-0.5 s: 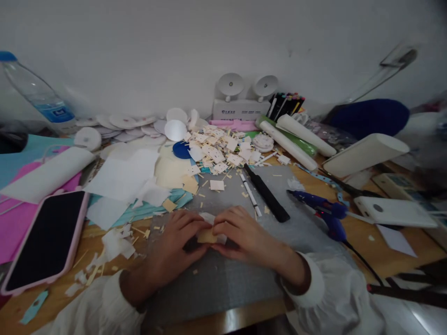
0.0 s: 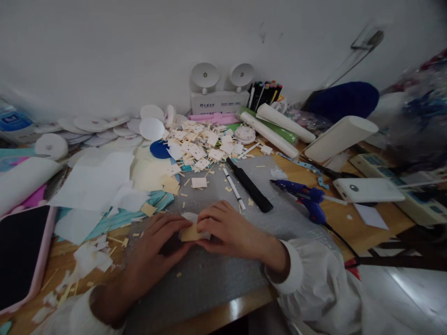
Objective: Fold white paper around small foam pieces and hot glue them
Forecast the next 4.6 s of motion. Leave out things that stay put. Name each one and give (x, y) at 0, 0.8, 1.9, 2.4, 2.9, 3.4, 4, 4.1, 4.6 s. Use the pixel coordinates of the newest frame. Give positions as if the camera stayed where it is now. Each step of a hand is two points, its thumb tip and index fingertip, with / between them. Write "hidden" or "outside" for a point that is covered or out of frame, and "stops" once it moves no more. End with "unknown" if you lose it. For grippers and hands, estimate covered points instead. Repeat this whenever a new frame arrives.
small white paper sheet: (192, 223) (190, 234) (190, 234) (192, 234) (193, 234) stops
left hand: (190, 240)/(192, 225) (168, 242)/(185, 243) (169, 242)/(185, 245) (177, 245)/(192, 237) (178, 244)/(192, 238) (180, 238)/(185, 219) (188, 239)/(185, 223) (187, 238)/(184, 223) (188, 236)/(182, 231)
right hand: (198, 242)/(199, 234) (204, 237)/(199, 234) (203, 238)/(198, 234) (203, 235)/(196, 233) (207, 230)/(200, 227) (211, 214)/(215, 224) (206, 225)/(203, 223) stops

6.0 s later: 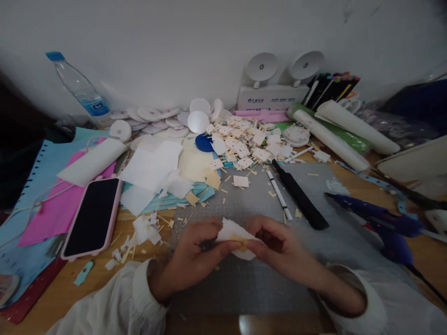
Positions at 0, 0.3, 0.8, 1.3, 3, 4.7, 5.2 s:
small pale yellow foam piece: (239, 242) (239, 243) (241, 242) (242, 243) (233, 224) (240, 219) (240, 219)
small white paper sheet: (237, 237) (237, 237) (239, 236) (240, 238) (232, 224) (240, 218) (240, 218)
blue hot glue gun: (377, 218) (377, 218) (377, 218) (377, 218) (377, 218) hidden (284, 199)
left hand: (238, 244)/(236, 251) (236, 239)/(231, 244) (234, 242)/(230, 239) (237, 244)/(235, 242) (221, 222)/(222, 209) (242, 247)/(237, 240) (245, 254)/(244, 226)
right hand: (246, 241)/(250, 244) (245, 241)/(250, 245) (247, 240)/(250, 239) (246, 239)/(251, 241) (254, 219)/(257, 211) unknown

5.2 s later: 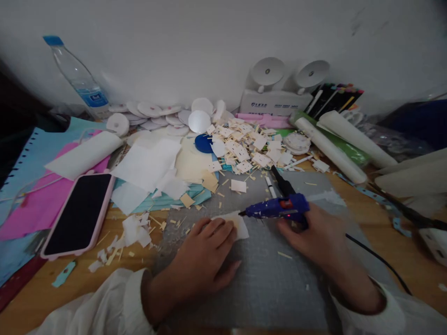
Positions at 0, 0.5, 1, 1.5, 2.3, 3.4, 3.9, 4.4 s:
blue hot glue gun: (281, 208) (280, 215) (277, 214) (278, 210) (281, 219) (354, 198) (359, 210) (364, 222)
left hand: (238, 264)/(239, 234) (238, 262)/(240, 233) (238, 264)/(239, 233) (237, 265)/(239, 234) (237, 263)/(239, 234) (228, 238)/(230, 221) (224, 225)/(225, 222) (229, 226)/(231, 224)
right hand: (283, 213)/(288, 207) (280, 218)/(288, 213) (280, 219)/(284, 209) (281, 216)/(286, 209) (286, 222)/(292, 224) (335, 211)/(350, 200) unknown

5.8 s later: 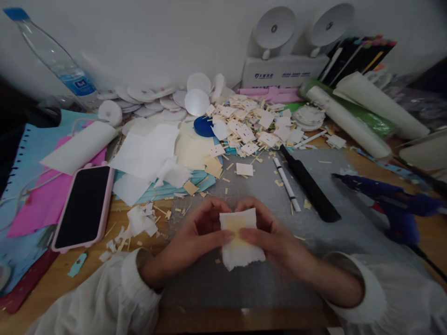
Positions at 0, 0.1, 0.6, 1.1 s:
small pale yellow foam piece: (237, 233) (238, 233) (237, 242) hidden
small white paper sheet: (240, 239) (242, 241) (241, 252) (237, 242)
left hand: (235, 235)/(228, 219) (235, 236)/(228, 221) (235, 241)/(227, 229) (236, 230)/(232, 226)
right hand: (240, 233)/(239, 216) (240, 233)/(239, 217) (239, 242)/(247, 232) (233, 245)/(251, 239)

